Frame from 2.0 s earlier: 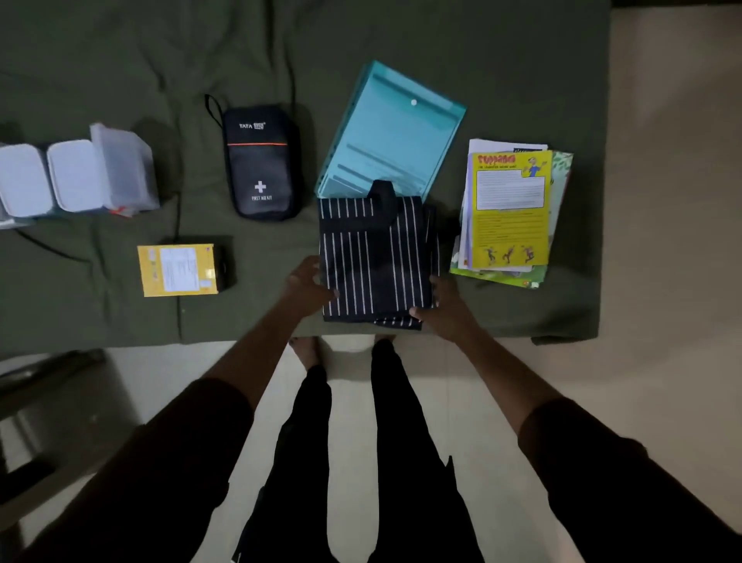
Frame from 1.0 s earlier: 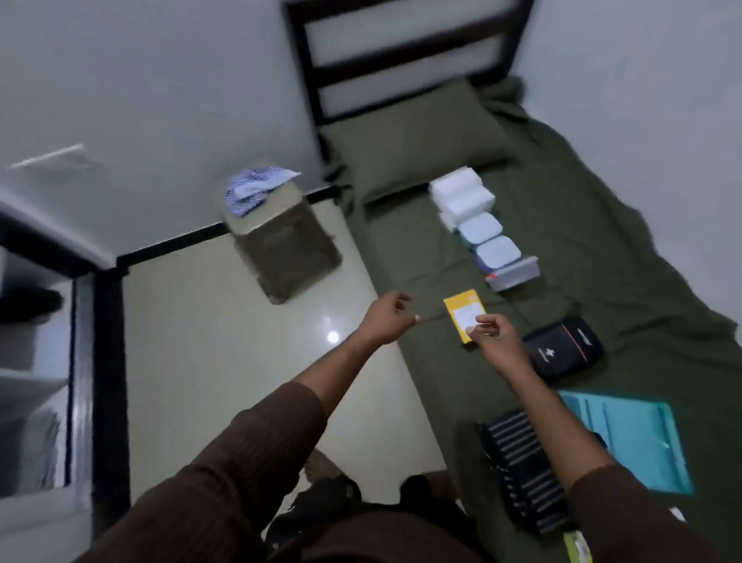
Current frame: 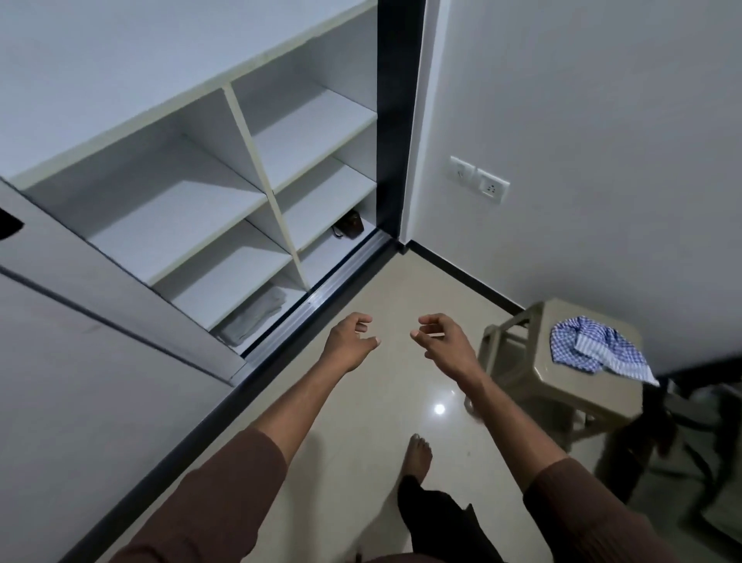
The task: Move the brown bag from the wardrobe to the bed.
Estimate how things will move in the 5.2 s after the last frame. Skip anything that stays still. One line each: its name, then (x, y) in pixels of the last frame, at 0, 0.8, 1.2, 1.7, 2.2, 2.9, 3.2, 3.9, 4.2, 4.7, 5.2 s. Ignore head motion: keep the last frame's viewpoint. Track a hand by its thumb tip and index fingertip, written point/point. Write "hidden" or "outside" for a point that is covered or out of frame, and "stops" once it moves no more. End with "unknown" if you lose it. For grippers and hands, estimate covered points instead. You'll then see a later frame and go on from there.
brown leather handbag: (349, 224) (349, 224) (349, 224) (349, 225) (350, 238) (398, 233) (511, 276) outside outside outside outside
left hand: (379, 341)/(371, 323) (367, 231)/(359, 223) (362, 244)/(349, 242) (352, 248)/(340, 246) (359, 258)/(346, 248) (389, 262)/(391, 223) (476, 282)/(511, 261) outside outside outside outside
right hand: (413, 330)/(419, 322) (389, 232)/(392, 228) (371, 240)/(374, 231) (346, 231)/(351, 224) (365, 244)/(370, 240) (427, 255)/(440, 249) (530, 315)/(549, 317) outside outside outside outside

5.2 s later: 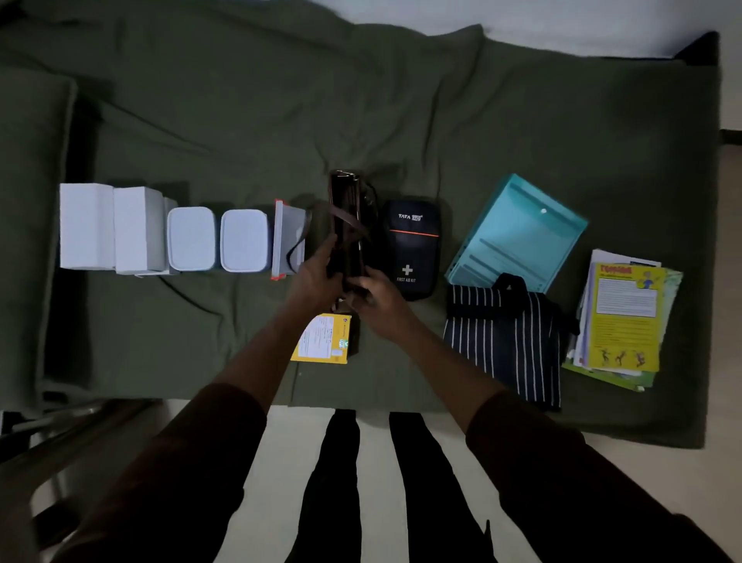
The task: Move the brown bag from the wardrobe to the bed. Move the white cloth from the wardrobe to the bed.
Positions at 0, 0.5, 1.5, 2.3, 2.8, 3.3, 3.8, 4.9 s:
left hand: (336, 275)/(336, 238) (343, 296)/(338, 262) outside outside outside outside outside outside
right hand: (350, 303)/(344, 292) (372, 309)/(370, 290) outside outside outside outside outside outside

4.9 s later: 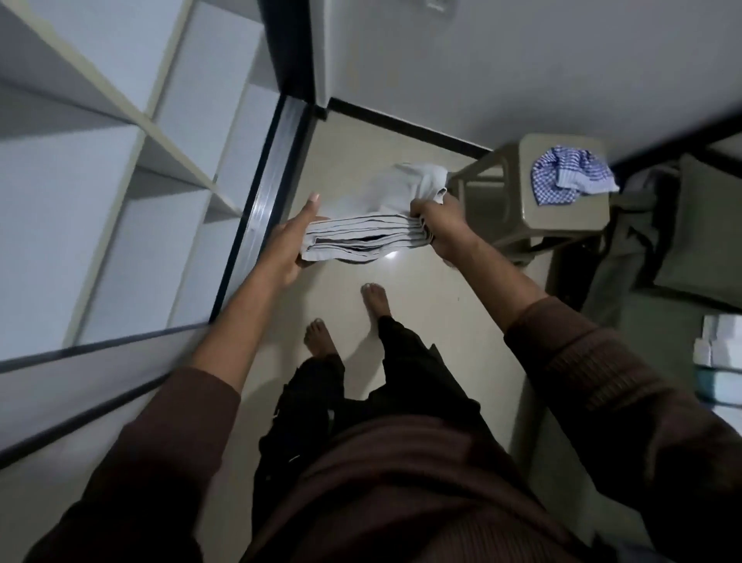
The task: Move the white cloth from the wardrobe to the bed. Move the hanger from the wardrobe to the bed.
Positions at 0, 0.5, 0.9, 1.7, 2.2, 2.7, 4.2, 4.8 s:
folded white cloth: (373, 223) (552, 354) (682, 562) outside outside outside outside outside
left hand: (329, 199)/(337, 221) (533, 342)/(541, 355) outside outside outside outside outside outside
right hand: (415, 217)/(423, 208) (632, 409)/(657, 394) outside outside outside outside outside outside

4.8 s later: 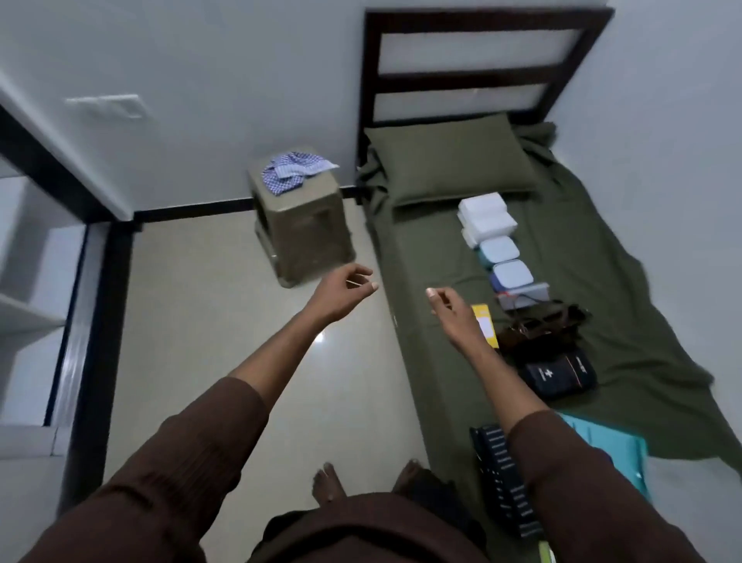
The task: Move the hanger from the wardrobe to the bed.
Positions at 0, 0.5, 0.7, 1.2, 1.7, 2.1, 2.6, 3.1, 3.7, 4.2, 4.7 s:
left hand: (372, 283)/(368, 274) (290, 199)/(286, 194) (274, 159)/(268, 155) (125, 115)/(116, 113) outside unknown
right hand: (424, 290)/(423, 301) (324, 194)/(325, 203) (309, 159)/(311, 167) (158, 99)/(167, 111) outside unknown

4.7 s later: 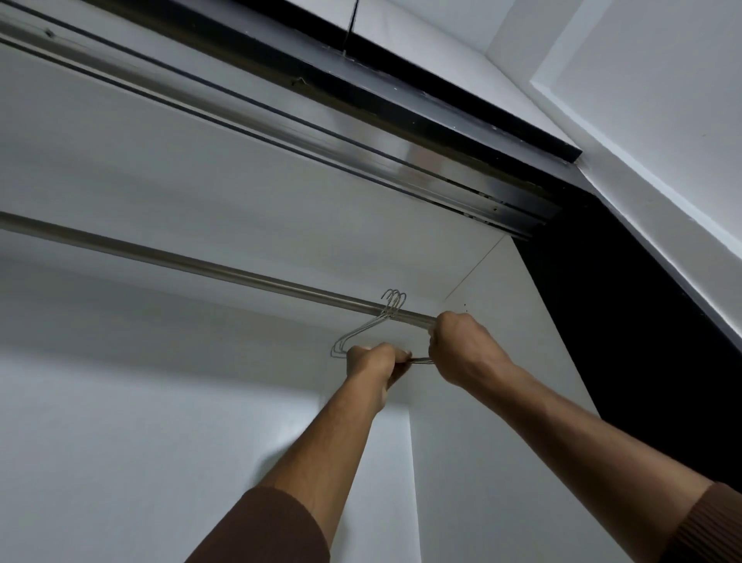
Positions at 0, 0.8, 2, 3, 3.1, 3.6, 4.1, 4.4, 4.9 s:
bunch of wire hangers: (392, 334) outside hidden hidden hidden hidden hidden hidden hidden

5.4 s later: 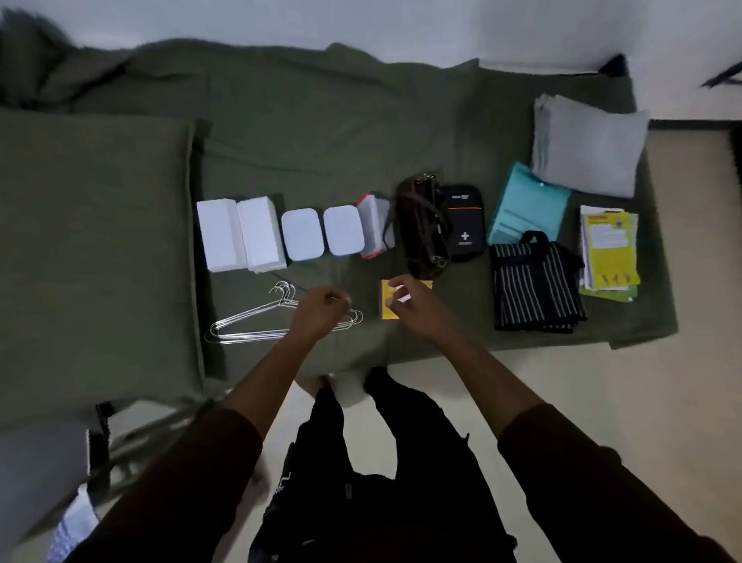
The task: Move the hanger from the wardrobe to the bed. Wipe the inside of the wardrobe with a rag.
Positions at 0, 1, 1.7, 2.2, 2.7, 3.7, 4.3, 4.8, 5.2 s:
blue and white checked rag: (73, 525) (73, 525) (73, 525) (73, 525) (105, 561) outside hidden hidden hidden
left hand: (349, 302)/(349, 305) (370, 444)/(371, 447) outside outside outside unknown
right hand: (387, 301)/(390, 288) (437, 408)/(428, 399) outside outside outside unknown

